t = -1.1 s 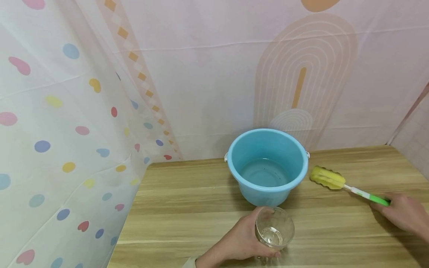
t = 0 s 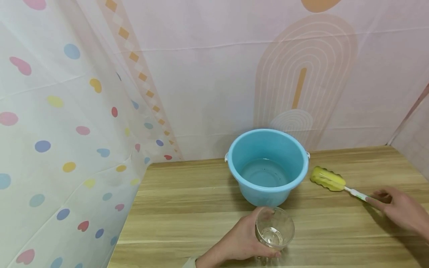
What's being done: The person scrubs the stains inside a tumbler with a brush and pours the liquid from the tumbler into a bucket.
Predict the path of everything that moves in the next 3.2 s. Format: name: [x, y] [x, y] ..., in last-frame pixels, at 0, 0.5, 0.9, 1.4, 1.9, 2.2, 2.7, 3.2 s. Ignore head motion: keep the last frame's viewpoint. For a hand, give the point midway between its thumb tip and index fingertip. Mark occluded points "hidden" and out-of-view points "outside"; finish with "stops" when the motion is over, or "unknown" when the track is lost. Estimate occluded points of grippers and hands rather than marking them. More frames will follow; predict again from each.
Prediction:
right hand: [359, 194] [353, 179] [348, 175] [336, 171] [322, 168] [315, 167] [299, 165] [293, 162]

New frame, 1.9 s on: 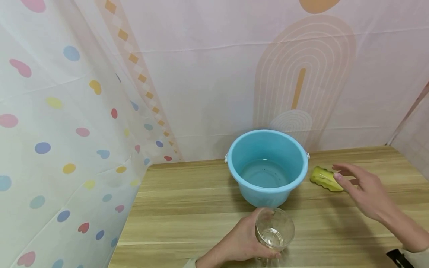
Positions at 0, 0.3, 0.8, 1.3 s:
right hand: [322, 169] [315, 167] [299, 165] [293, 163]

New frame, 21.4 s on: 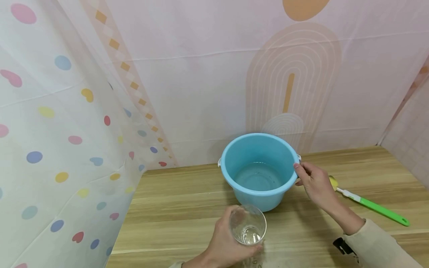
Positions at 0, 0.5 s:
clear glass tumbler: [248, 229] [255, 234]

